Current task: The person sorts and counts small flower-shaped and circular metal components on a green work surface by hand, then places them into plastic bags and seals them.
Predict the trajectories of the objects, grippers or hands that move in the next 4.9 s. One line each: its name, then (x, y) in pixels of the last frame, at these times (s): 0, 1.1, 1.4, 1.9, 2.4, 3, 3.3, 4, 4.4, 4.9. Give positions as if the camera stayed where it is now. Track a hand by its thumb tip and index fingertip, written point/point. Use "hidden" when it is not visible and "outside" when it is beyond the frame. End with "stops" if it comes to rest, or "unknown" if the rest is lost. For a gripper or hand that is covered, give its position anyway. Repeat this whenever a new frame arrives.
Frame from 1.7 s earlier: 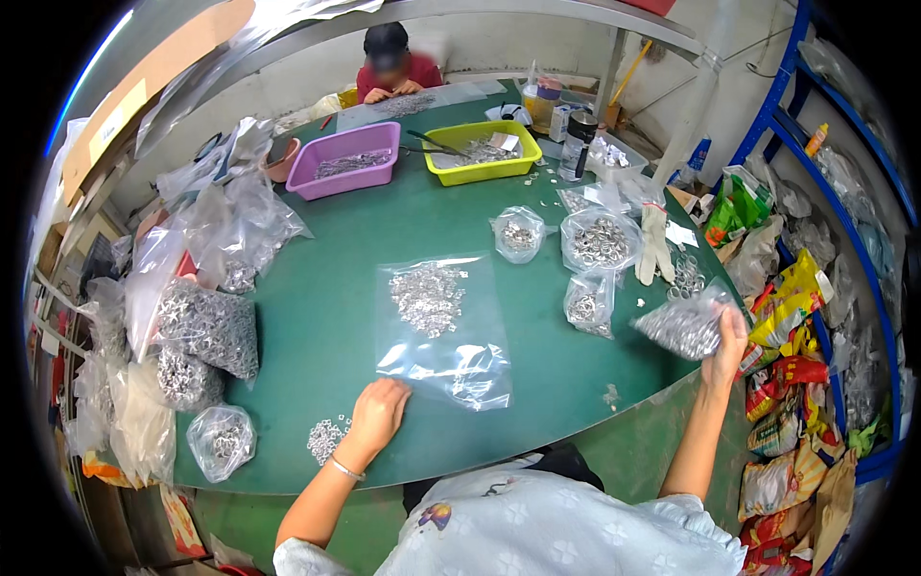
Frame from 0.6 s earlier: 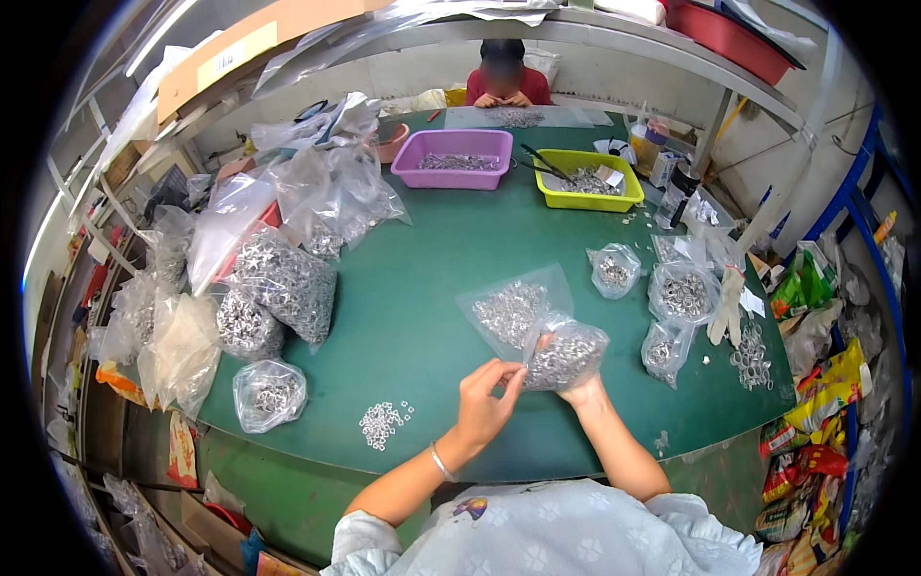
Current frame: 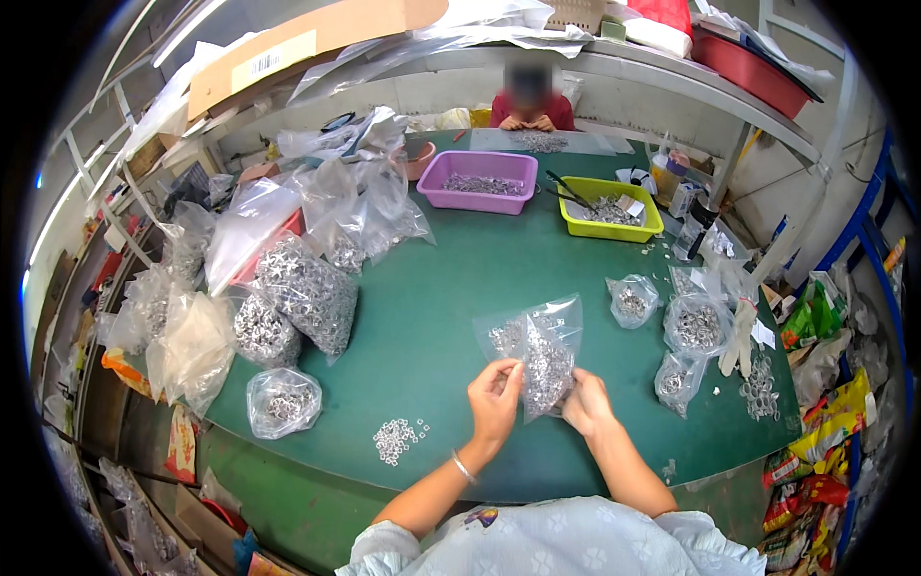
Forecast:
clear zip bag for metal parts: (548, 360) (547, 373) (553, 378) (548, 381) (542, 384) (530, 344) (537, 340) (565, 342) (585, 342) (536, 314)
large clear plastic bag of silver parts: (515, 341) (520, 343) (522, 345) (518, 346) (537, 374) stops
left hand: (520, 366)/(521, 362) (523, 381)/(513, 351) (515, 386)/(519, 373) (502, 390)/(500, 382) (538, 330)/(533, 333) (519, 283)/(519, 288) (518, 284)/(519, 289) (525, 303)/(522, 310) (538, 326)/(526, 299) (463, 294)/(474, 295)
right hand: (568, 364)/(547, 357) (559, 350)/(549, 352) (565, 350)/(555, 355) (566, 355)/(554, 361) (549, 355)/(540, 359) (545, 295)/(539, 284) (548, 292)/(543, 275) (567, 292)/(564, 282) (618, 272)/(613, 265) (598, 216)/(587, 217)

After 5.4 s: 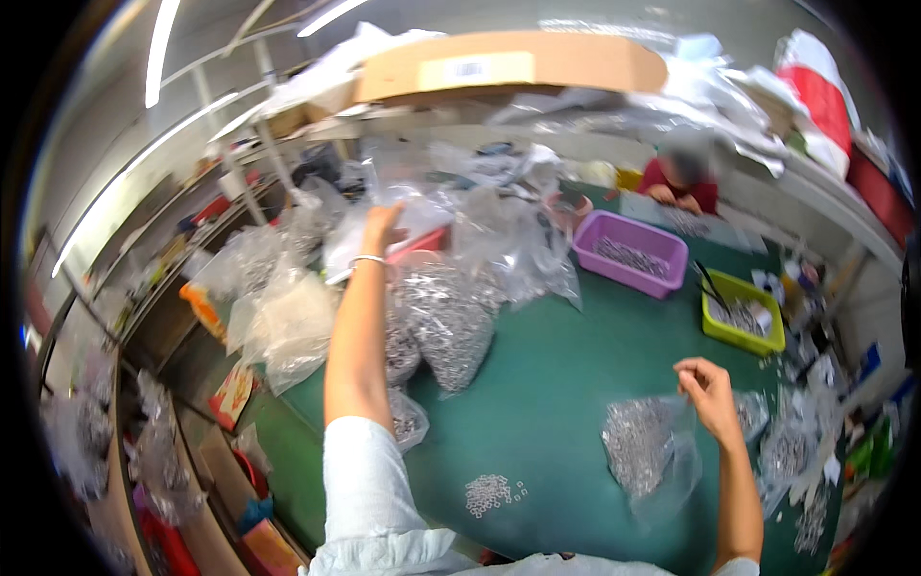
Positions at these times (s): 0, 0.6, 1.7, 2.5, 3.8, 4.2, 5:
large clear plastic bag of silver parts: (648, 454) (634, 446) (698, 366) (709, 366) stops
wide rolled-open bag of metal parts: (404, 420) (404, 420) (404, 420) (404, 420) (382, 429) (367, 414) (510, 443)
left hand: (398, 201)/(393, 212) (619, 483)/(603, 428) (668, 314)/(672, 307) (618, 542)/(639, 530) (355, 444)/(349, 437) (311, 414)/(312, 417) (460, 371)/(476, 368)
right hand: (680, 375)/(677, 366) (661, 489)/(671, 481) (750, 358)/(736, 359) (630, 494)/(631, 482) (426, 418)/(425, 416) (423, 401)/(423, 399) (591, 463)/(581, 444)

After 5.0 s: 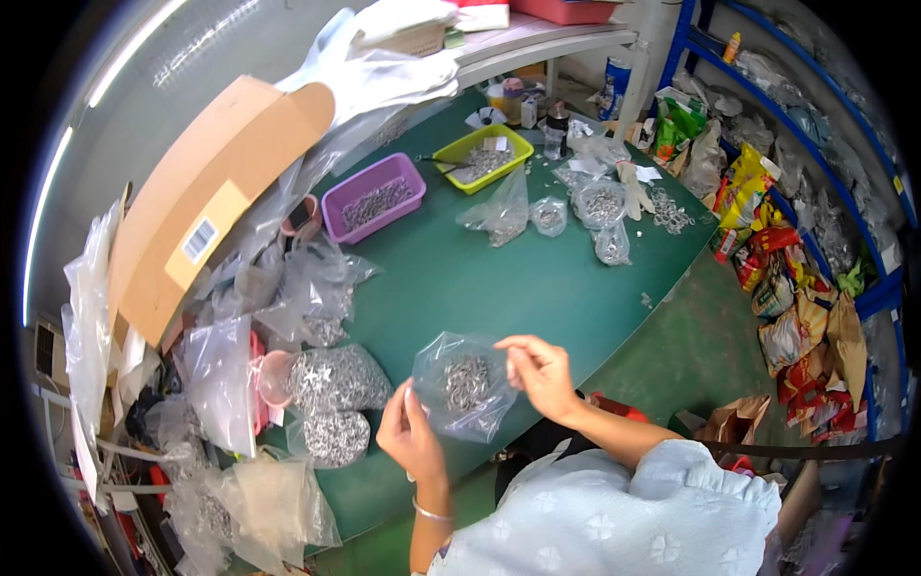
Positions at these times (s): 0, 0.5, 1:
wide rolled-open bag of metal parts: (465, 384) (537, 312) (537, 312)
left hand: (408, 393)/(410, 381) (517, 302)/(498, 282) (595, 265)/(587, 267)
right hand: (511, 348)/(496, 347) (608, 271)/(615, 265) (614, 260)/(613, 259)

